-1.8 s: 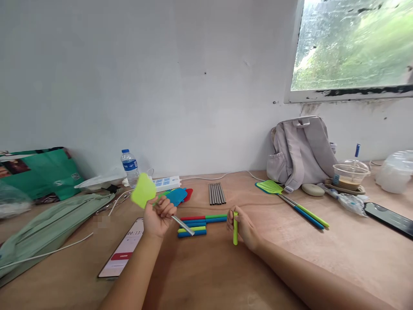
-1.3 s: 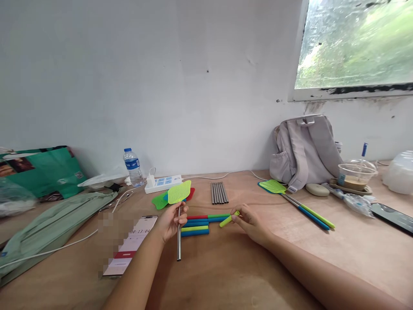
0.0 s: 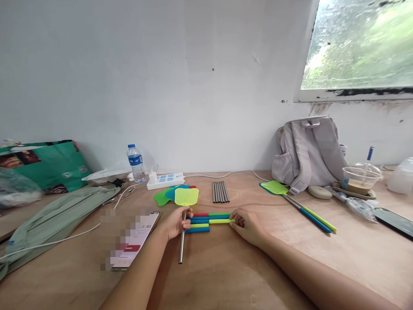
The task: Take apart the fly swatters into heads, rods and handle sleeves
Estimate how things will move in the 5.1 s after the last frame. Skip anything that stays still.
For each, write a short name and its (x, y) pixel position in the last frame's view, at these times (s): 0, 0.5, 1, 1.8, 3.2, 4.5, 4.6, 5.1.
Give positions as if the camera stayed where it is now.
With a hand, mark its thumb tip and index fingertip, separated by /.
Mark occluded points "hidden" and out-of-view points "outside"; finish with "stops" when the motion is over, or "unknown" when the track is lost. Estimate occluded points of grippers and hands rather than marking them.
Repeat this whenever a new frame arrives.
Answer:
lime swatter head: (187, 196) (189, 195) (196, 198) (209, 204) (168, 193) (177, 193) stops
metal rod: (183, 237) (182, 239) (202, 232) (238, 220) (277, 208) (250, 193) (242, 190) (229, 190)
right hand: (233, 224)/(231, 221) (236, 224)/(232, 222) (219, 239)/(220, 234) (234, 224)/(229, 220) (273, 186)/(277, 203) (250, 201)/(247, 190) (244, 198)/(240, 190) (234, 195)/(232, 192)

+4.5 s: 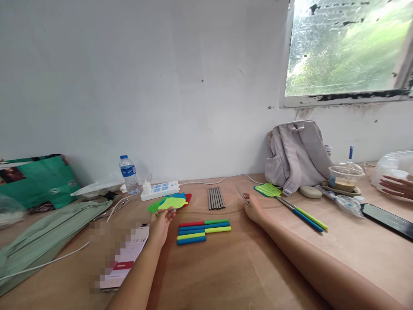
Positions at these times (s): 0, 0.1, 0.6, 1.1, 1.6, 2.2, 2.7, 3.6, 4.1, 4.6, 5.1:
metal rod: (245, 198) (238, 196) (225, 196) stops
lime swatter head: (268, 189) (268, 189) (268, 189) (268, 189) (268, 189) (298, 173) (293, 216) (283, 209) (276, 203) (277, 212) (266, 206)
metal rod: (288, 202) (288, 202) (288, 202) (288, 202) (288, 202) (268, 208) (260, 236) (259, 231) (255, 227) (253, 234) (255, 237)
lime handle sleeve: (312, 218) (312, 218) (312, 218) (312, 218) (286, 224) (248, 234) (239, 252) (237, 255) (239, 244) (239, 249) (238, 276)
left hand: (168, 211)/(164, 211) (167, 210)/(162, 210) (185, 217)/(185, 212) (185, 217)/(186, 215) (191, 218)/(193, 218) (239, 253)/(238, 231) (245, 250)/(244, 266) (241, 241)/(239, 262) (242, 246)/(244, 245) (245, 247)/(245, 260) (247, 251)/(240, 268)
right hand: (246, 205)/(242, 195) (240, 203)/(236, 195) (230, 200)/(228, 197) (245, 216)/(237, 209) (287, 201)/(287, 206) (258, 211)/(264, 215) (239, 236)/(256, 254) (244, 236)/(262, 247) (238, 220)/(251, 241) (235, 238)/(251, 249) (240, 243)/(258, 250)

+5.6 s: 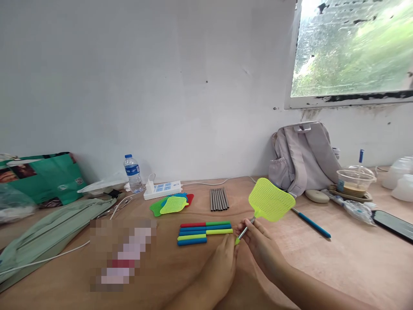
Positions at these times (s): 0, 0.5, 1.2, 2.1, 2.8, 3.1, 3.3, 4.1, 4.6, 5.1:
lime swatter head: (270, 201) (280, 207) (280, 200) (285, 208) (305, 191) (293, 193) stops
metal rod: (246, 229) (258, 236) (262, 232) (263, 230) (276, 221) (272, 227) stops
lime handle sleeve: (236, 244) (237, 253) (238, 269) (247, 245) (242, 253) (239, 244) (235, 239) (220, 235) stops
left hand: (239, 246)/(244, 240) (251, 250)/(250, 270) (248, 248)/(241, 265) (247, 248)/(250, 260) (243, 256)/(250, 255) (236, 247)/(245, 242) (237, 244)/(246, 238) (235, 241)/(238, 235) stops
right hand: (246, 220)/(247, 227) (251, 216)/(264, 239) (261, 207)/(269, 232) (262, 209)/(270, 229) (283, 195)/(293, 211) (274, 200)/(285, 215) stops

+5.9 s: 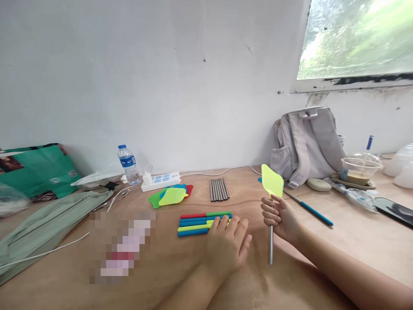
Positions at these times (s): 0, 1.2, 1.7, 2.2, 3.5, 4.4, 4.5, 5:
lime swatter head: (272, 182) (234, 229) (249, 258) (184, 196) (177, 196) stops
metal rod: (271, 232) (286, 203) (294, 198) (283, 210) (235, 188) (232, 188) stops
blue swatter head: (260, 180) (260, 180) (260, 180) (260, 180) (260, 180) (265, 160) (270, 150) (288, 192)
metal rod: (292, 197) (292, 197) (292, 197) (292, 197) (292, 197) (279, 184) (271, 182) (265, 215)
blue handle sleeve: (316, 214) (316, 214) (316, 214) (316, 214) (316, 214) (297, 214) (274, 214) (246, 241)
left hand: (247, 237)/(248, 221) (232, 227)/(226, 241) (239, 235)/(233, 229) (177, 197)/(170, 198) (173, 201)/(176, 198) (213, 217)/(217, 221) (229, 232)/(232, 228) (250, 241)/(252, 244)
right hand: (271, 194)/(276, 207) (270, 207)/(269, 208) (290, 192)/(294, 207) (286, 186)/(283, 201) (238, 191)/(232, 184) (278, 186)/(273, 188) (272, 186)/(266, 187) (268, 203)/(271, 214)

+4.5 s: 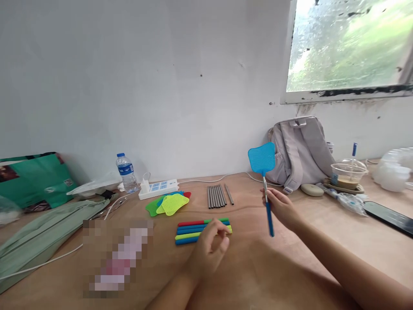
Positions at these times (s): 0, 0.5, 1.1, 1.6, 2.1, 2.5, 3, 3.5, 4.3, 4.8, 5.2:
blue swatter head: (262, 158) (278, 197) (292, 192) (290, 201) (285, 203) (292, 194) (269, 178) (265, 184) (261, 187) (255, 187) (238, 188)
metal rod: (265, 189) (260, 220) (266, 222) (263, 226) (260, 234) (262, 231) (274, 226) (274, 230) (275, 232) (274, 232) (268, 216)
blue handle sleeve: (270, 220) (242, 246) (247, 249) (242, 249) (246, 251) (237, 271) (244, 253) (234, 240) (220, 237) (219, 237) (230, 236)
left hand: (226, 238)/(230, 235) (247, 247)/(249, 250) (252, 248)/(245, 264) (242, 255)/(248, 250) (244, 255)/(248, 261) (250, 250)/(243, 273) (247, 259)/(257, 249) (238, 244)/(242, 240) (234, 242)/(237, 235) (228, 239)/(234, 232) (229, 238)/(236, 226)
right hand: (266, 192)/(261, 193) (263, 209)/(266, 220) (268, 206)/(275, 222) (254, 213)/(267, 233) (252, 218)/(266, 236) (265, 201)/(276, 225) (264, 201)/(275, 211) (262, 204)/(274, 213) (260, 204)/(274, 215) (258, 205)/(267, 215) (255, 209)/(254, 213)

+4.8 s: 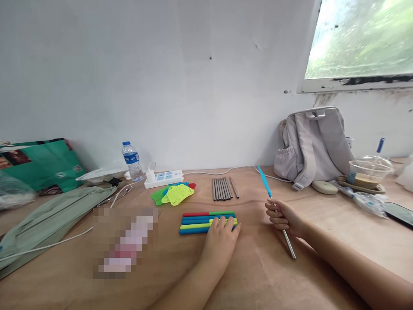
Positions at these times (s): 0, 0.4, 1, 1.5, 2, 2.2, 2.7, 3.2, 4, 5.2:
blue swatter head: (265, 181) (246, 181) (234, 223) (242, 227) (241, 227) (239, 231) (237, 243) (237, 232) (236, 233) (201, 210)
metal rod: (283, 228) (277, 212) (283, 213) (285, 207) (284, 204) (283, 206) (283, 213) (279, 209) (286, 211) (306, 199)
blue handle sleeve: (224, 229) (243, 232) stops
left hand: (233, 231)/(239, 225) (234, 230)/(242, 219) (233, 225)/(226, 236) (243, 226)/(231, 239) (242, 226)/(232, 240) (242, 231)/(235, 242) (242, 244)/(236, 228) (240, 229)/(237, 235) (239, 227)/(237, 227) (203, 209)/(200, 209)
right hand: (266, 199)/(275, 210) (263, 204)/(262, 207) (262, 221)/(257, 217) (265, 214)/(264, 213) (270, 212)/(269, 210) (269, 215)/(270, 212) (265, 233)/(261, 230) (262, 217)/(261, 221) (259, 227)/(258, 227) (281, 195)/(284, 202)

